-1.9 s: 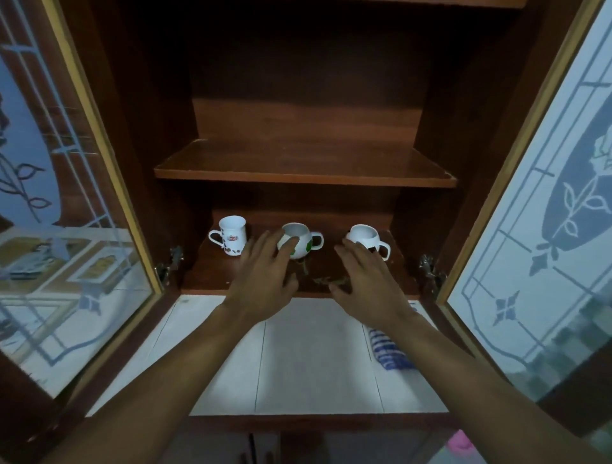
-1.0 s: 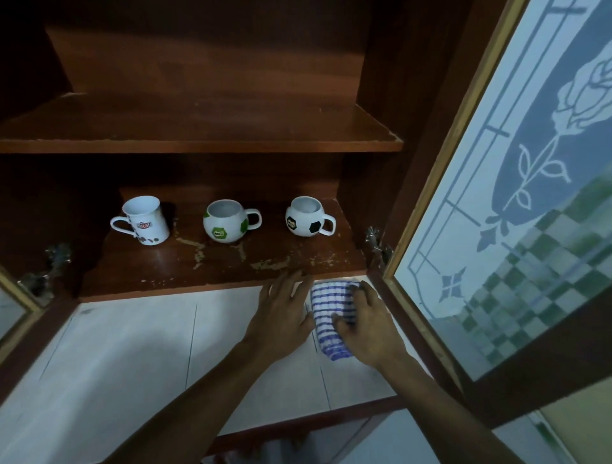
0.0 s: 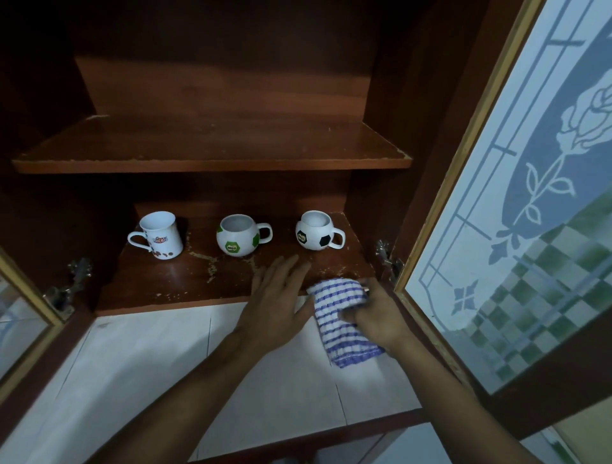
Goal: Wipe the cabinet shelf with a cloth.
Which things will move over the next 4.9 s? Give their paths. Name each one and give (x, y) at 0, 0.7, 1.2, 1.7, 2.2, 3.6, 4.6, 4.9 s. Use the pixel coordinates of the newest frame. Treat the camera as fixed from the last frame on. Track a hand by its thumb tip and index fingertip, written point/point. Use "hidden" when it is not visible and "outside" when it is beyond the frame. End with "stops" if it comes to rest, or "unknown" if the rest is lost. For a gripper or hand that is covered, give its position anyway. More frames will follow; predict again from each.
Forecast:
blue and white checked cloth: (344, 322) (306, 147) (331, 100) (330, 115) (348, 96) (254, 102) (212, 82) (173, 129)
left hand: (312, 296)/(304, 268) (242, 151)/(225, 113) (253, 145)/(240, 121) (252, 149)/(243, 156) (252, 149)/(244, 156) (227, 160)/(220, 155) (156, 181)/(144, 163) (139, 187)/(126, 164)
right hand: (339, 313)/(350, 284) (299, 142)/(314, 112) (322, 87)/(329, 57) (332, 119)/(345, 121) (345, 79)/(346, 87) (251, 99)/(250, 104) (211, 76)/(209, 86) (177, 130)/(184, 139)

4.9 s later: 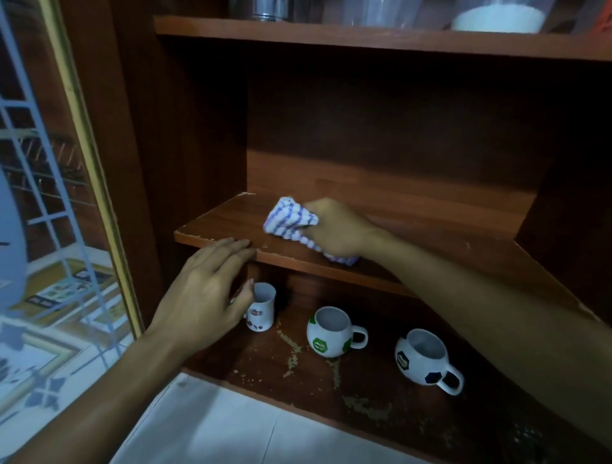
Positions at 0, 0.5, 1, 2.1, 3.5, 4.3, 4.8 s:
blue and white checked cloth: (300, 229) (332, 197) (304, 192) (259, 191) (326, 233) (377, 259) (466, 207)
left hand: (253, 280)/(250, 252) (249, 280)/(239, 245) (264, 277)/(255, 239) (252, 289)/(245, 252) (261, 243)/(261, 221) (307, 243)/(312, 212) (337, 245)/(339, 221)
right hand: (304, 228)/(306, 239) (327, 195)/(335, 202) (300, 187)/(306, 193) (255, 187)/(254, 191) (317, 228)/(309, 227) (383, 257)/(368, 261) (475, 203)/(468, 209)

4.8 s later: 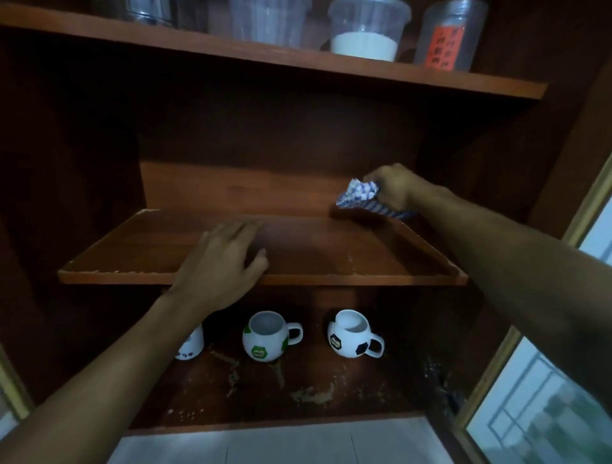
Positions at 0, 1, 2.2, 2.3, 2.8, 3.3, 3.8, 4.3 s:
blue and white checked cloth: (365, 199) (434, 223) (366, 311) (370, 317) (399, 366) (391, 461) outside outside
left hand: (264, 252)/(260, 227) (314, 252)/(300, 231) (278, 315)/(265, 289) (277, 327)/(265, 299) (302, 395)/(292, 345) outside/(295, 407) outside/(266, 436) outside/(255, 438)
right hand: (371, 196)/(366, 201) (421, 219)/(432, 223) (357, 300)/(345, 304) (361, 305)/(346, 305) (407, 340)/(394, 346) (402, 439)/(393, 448) outside/(417, 425) (409, 461)/(421, 432)

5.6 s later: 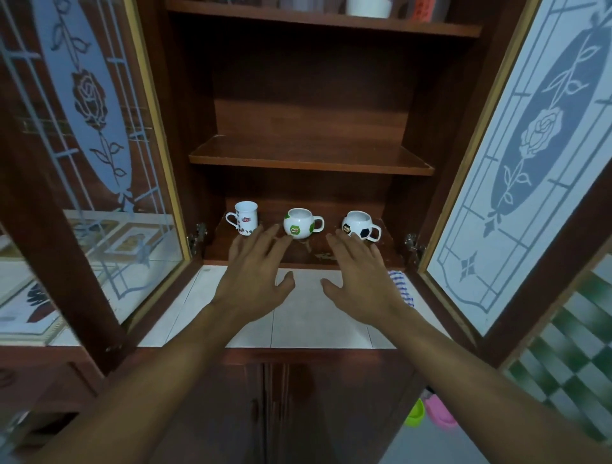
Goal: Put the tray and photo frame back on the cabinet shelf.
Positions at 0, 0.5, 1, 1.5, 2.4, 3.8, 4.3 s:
left hand: (290, 275)/(286, 241) (261, 292)/(260, 252) (204, 327)/(209, 270) (118, 397)/(131, 321) outside outside outside
right hand: (321, 276)/(330, 232) (293, 293)/(304, 245) (242, 331)/(261, 273) (166, 398)/(190, 317) outside outside outside

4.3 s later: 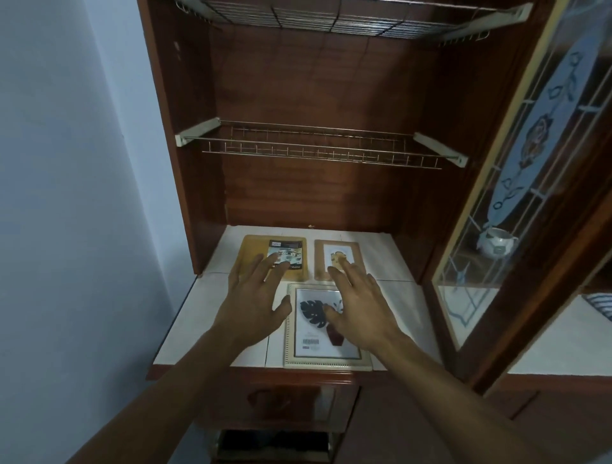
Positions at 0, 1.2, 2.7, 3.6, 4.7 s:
left hand: (291, 298)/(284, 268) (287, 264)/(281, 249) (276, 267)/(240, 241) (276, 265)/(242, 237) (246, 240)/(245, 239)
right hand: (323, 303)/(330, 262) (325, 266)/(337, 254) (328, 274)/(358, 260) (330, 272)/(353, 263) (350, 253)/(350, 253)

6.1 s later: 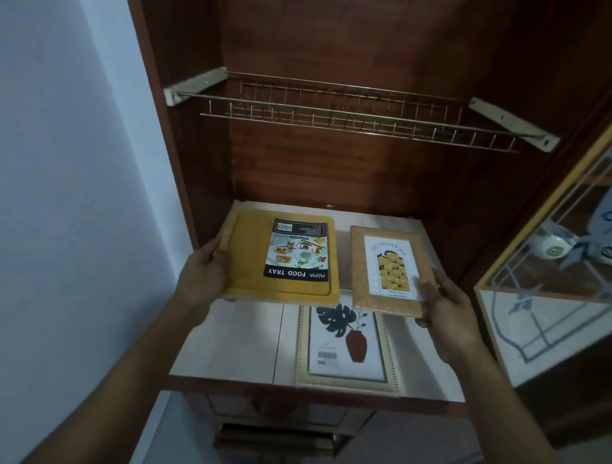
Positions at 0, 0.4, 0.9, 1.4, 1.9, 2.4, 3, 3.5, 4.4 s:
yellow wooden food tray with label: (279, 256) (272, 282) (255, 323) (275, 403) outside outside outside outside outside
small wooden photo frame with lemon picture: (391, 271) (411, 300) (423, 350) (487, 439) outside outside outside outside outside
left hand: (223, 238)/(226, 232) (204, 272)/(214, 262) (171, 314)/(188, 296) (166, 414)/(189, 378) outside outside outside outside outside
right hand: (418, 277)/(411, 268) (448, 312)/(436, 294) (473, 368)/(462, 345) (555, 460)/(535, 429) outside outside outside outside outside

